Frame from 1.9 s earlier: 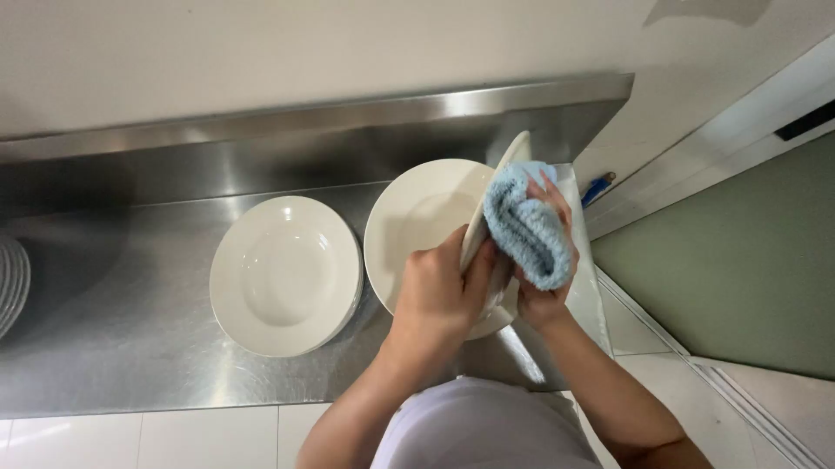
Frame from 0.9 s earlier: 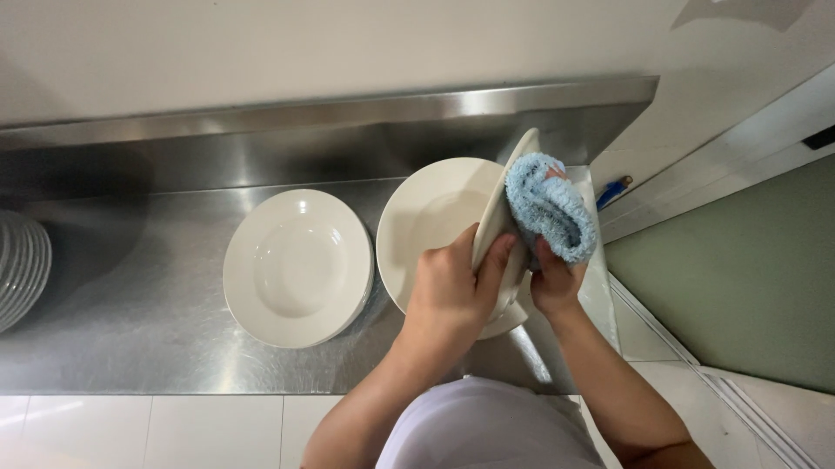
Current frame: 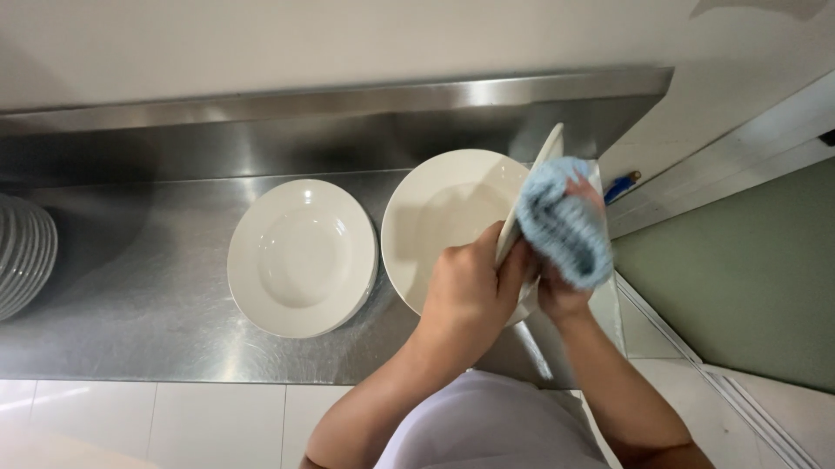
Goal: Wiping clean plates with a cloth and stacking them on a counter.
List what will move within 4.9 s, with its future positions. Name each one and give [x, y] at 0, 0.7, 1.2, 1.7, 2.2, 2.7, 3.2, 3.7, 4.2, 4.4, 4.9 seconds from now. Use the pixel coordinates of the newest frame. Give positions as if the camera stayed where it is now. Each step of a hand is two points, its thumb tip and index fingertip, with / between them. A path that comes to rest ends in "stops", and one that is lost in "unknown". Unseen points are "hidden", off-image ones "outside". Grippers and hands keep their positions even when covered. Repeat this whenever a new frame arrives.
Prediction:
light blue cloth: [565, 221] [565, 254] [538, 296] [545, 251] [552, 213] [523, 220] [507, 210] [499, 208] [514, 178] [483, 191] [485, 195]
white deep plate: [528, 208] [528, 219] [537, 221] [545, 280] [454, 280] [418, 256] [432, 250] [428, 249] [423, 249] [424, 248] [428, 244]
left hand: [526, 244]/[516, 249] [527, 235]/[518, 250] [533, 244]/[519, 250] [533, 356]/[556, 323] [400, 375]/[393, 307] [351, 265]/[352, 283] [376, 268]/[369, 295] [364, 264]/[367, 288] [354, 262]/[361, 288] [360, 261]/[362, 290] [364, 253]/[359, 271]
right hand: [549, 248]/[569, 193] [566, 239]/[531, 229] [552, 271]/[518, 264] [627, 232]/[570, 236] [551, 258]/[528, 250] [489, 238]/[501, 228] [494, 231]/[523, 215] [502, 227]/[514, 210] [523, 196]/[527, 160] [489, 200]/[503, 171] [491, 208]/[499, 185]

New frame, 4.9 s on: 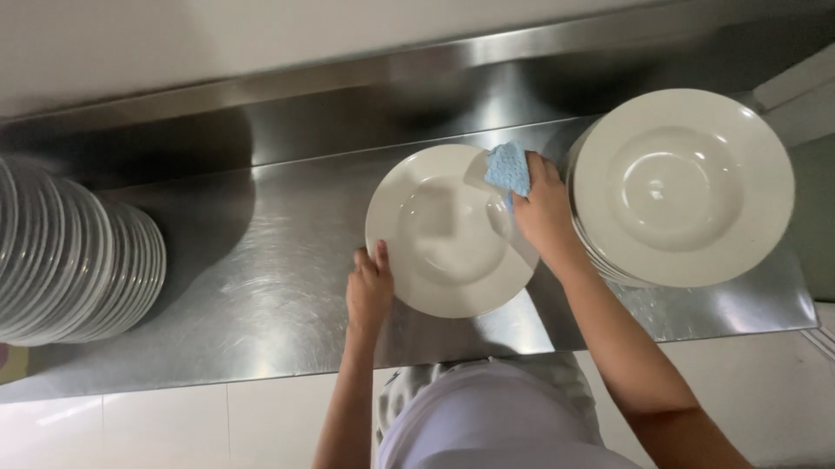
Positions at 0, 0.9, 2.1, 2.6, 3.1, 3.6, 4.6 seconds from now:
light blue cloth: [508, 169] [635, 234] [607, 244] [515, 265] [526, 174] [501, 212] [507, 188]
white deep plate: [453, 231] [338, 263] stops
white deep plate: [682, 188] [682, 188] [546, 227] [589, 229] [553, 239] [563, 223] [555, 231]
left hand: [381, 243]/[377, 260] [494, 237]/[436, 194] [493, 250]/[459, 206] [546, 254]/[504, 195] [506, 293]/[483, 197] [518, 270]/[485, 201] [502, 285]/[486, 193]
right hand: [515, 183]/[522, 158] [649, 237]/[653, 219] [610, 244]/[622, 210] [536, 279]/[540, 239] [526, 184]/[547, 134] [509, 217]/[519, 163] [530, 180]/[550, 144]

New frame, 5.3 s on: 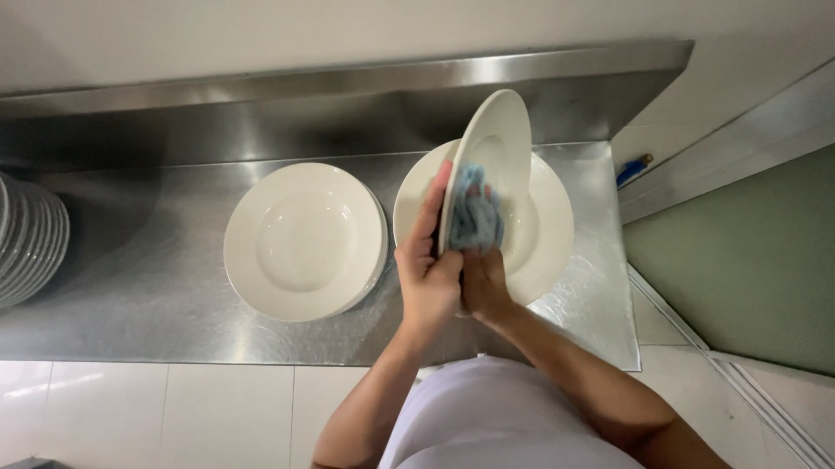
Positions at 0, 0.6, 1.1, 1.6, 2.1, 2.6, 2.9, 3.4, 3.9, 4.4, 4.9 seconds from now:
light blue cloth: [475, 212] [478, 217] [490, 230] [479, 264] [524, 269] [575, 197] [576, 146] [529, 170] [495, 194] [479, 209] [493, 204]
white deep plate: [487, 199] [485, 195] [486, 196] [460, 198] [465, 226] [513, 229] [534, 216] [488, 214] [484, 196] [492, 182] [497, 188]
left hand: [448, 257]/[446, 170] [448, 249]/[453, 164] [449, 251]/[450, 165] [427, 241]/[405, 153] [425, 221]/[412, 158] [474, 218]/[477, 182] [504, 237]/[498, 220] [482, 230]/[476, 232] [435, 216]/[445, 244] [433, 218]/[449, 225] [443, 230]/[454, 241]
right hand: [476, 222]/[496, 185] [490, 245]/[490, 208] [489, 263]/[503, 225] [462, 328]/[471, 245] [522, 296]/[527, 265] [580, 236]/[571, 217] [594, 211]/[572, 178] [506, 205]/[531, 154] [465, 236]/[511, 178] [465, 245]/[468, 206] [479, 217]/[511, 163]

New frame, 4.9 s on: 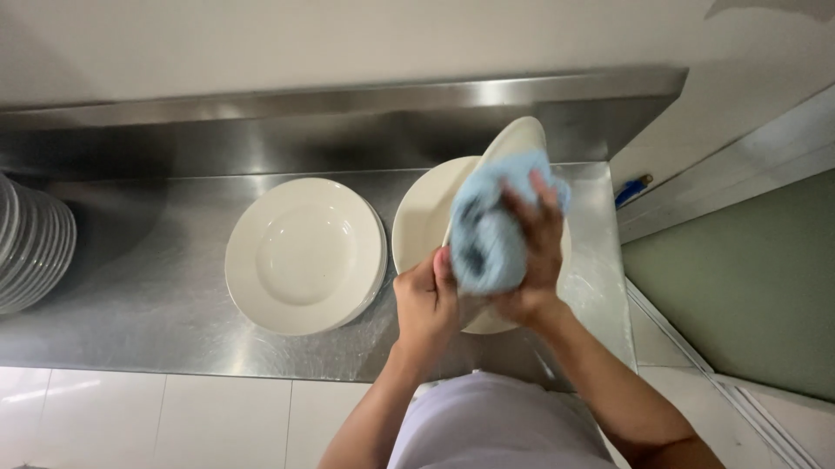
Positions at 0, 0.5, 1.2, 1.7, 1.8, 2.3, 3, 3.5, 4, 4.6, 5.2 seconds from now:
light blue cloth: [496, 224] [560, 146] [562, 150] [555, 152] [543, 161] [525, 187] [546, 158] [560, 151] [518, 223] [558, 220] [544, 139]
white deep plate: [500, 208] [493, 215] [496, 217] [493, 217] [489, 218] [488, 218] [492, 216] [495, 217] [493, 199] [532, 209] [516, 230]
left hand: [446, 249]/[456, 259] [448, 244]/[447, 274] [474, 250]/[466, 257] [473, 251]/[470, 255] [471, 251]/[468, 258] [473, 249]/[469, 248] [478, 249]/[475, 258] [479, 252]/[477, 258] [486, 238]/[494, 243] [528, 260]/[529, 216] [518, 264]/[511, 225]
right hand: [482, 236]/[514, 185] [542, 178]/[543, 158] [553, 179]/[537, 166] [546, 181]/[536, 160] [533, 194]/[529, 173] [514, 225]/[536, 163] [539, 197]/[533, 175] [550, 185]/[545, 165] [504, 273]/[518, 203] [538, 239]/[566, 171] [524, 179]/[537, 129]

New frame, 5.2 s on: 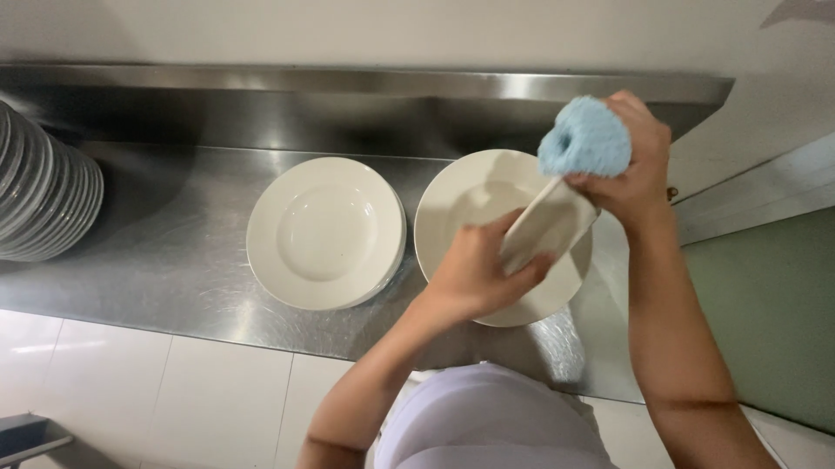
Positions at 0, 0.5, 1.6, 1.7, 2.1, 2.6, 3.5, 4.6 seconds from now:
light blue cloth: [584, 138] [591, 102] [571, 161] [600, 154] [553, 280] [557, 251] [564, 198] [518, 202]
white deep plate: [548, 225] [528, 213] [512, 207] [516, 210] [520, 205] [559, 245] [457, 261] [437, 238]
left hand: [549, 258]/[543, 219] [492, 268]/[490, 274] [476, 258]/[488, 242] [502, 258]/[494, 248] [514, 257]/[504, 247] [535, 316]/[556, 288] [334, 281]/[336, 241] [392, 244]/[367, 236]
right hand: [561, 175]/[577, 129] [584, 120]/[585, 116] [552, 195]/[566, 162] [587, 180]/[581, 159] [580, 257]/[540, 258] [628, 246]/[591, 248] [560, 229]/[531, 212] [502, 222]/[529, 202]

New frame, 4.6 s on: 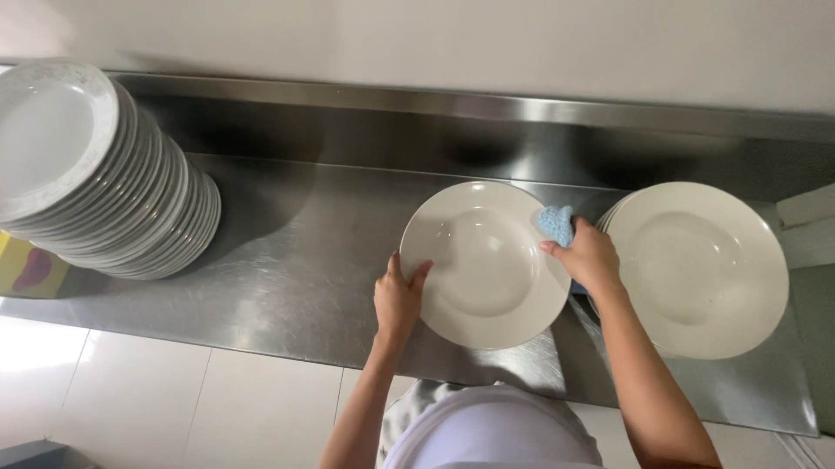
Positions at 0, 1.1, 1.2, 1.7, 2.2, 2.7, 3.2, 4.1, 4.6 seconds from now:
light blue cloth: [556, 225] [629, 217] [664, 225] [567, 280] [596, 271] [598, 261] [608, 263] [554, 239] [541, 287]
white deep plate: [485, 264] [472, 262] [464, 264] [394, 262] stops
white deep plate: [695, 270] [695, 270] [695, 270] [695, 270] [695, 270] [613, 290] [661, 292] outside outside
left hand: [428, 263]/[400, 252] [411, 260]/[382, 261] [403, 263]/[372, 261] [511, 303]/[504, 271] [501, 288]/[456, 242] [494, 290]/[451, 249] [498, 285]/[464, 246] [524, 278]/[507, 245] [526, 274]/[513, 243]
right hand: [539, 245]/[566, 226] [628, 222]/[649, 199] [658, 224]/[676, 207] [564, 280]/[573, 264] [580, 291]/[623, 256] [595, 295]/[607, 251] [579, 284]/[597, 241] [535, 266]/[555, 226] [529, 313]/[540, 267]

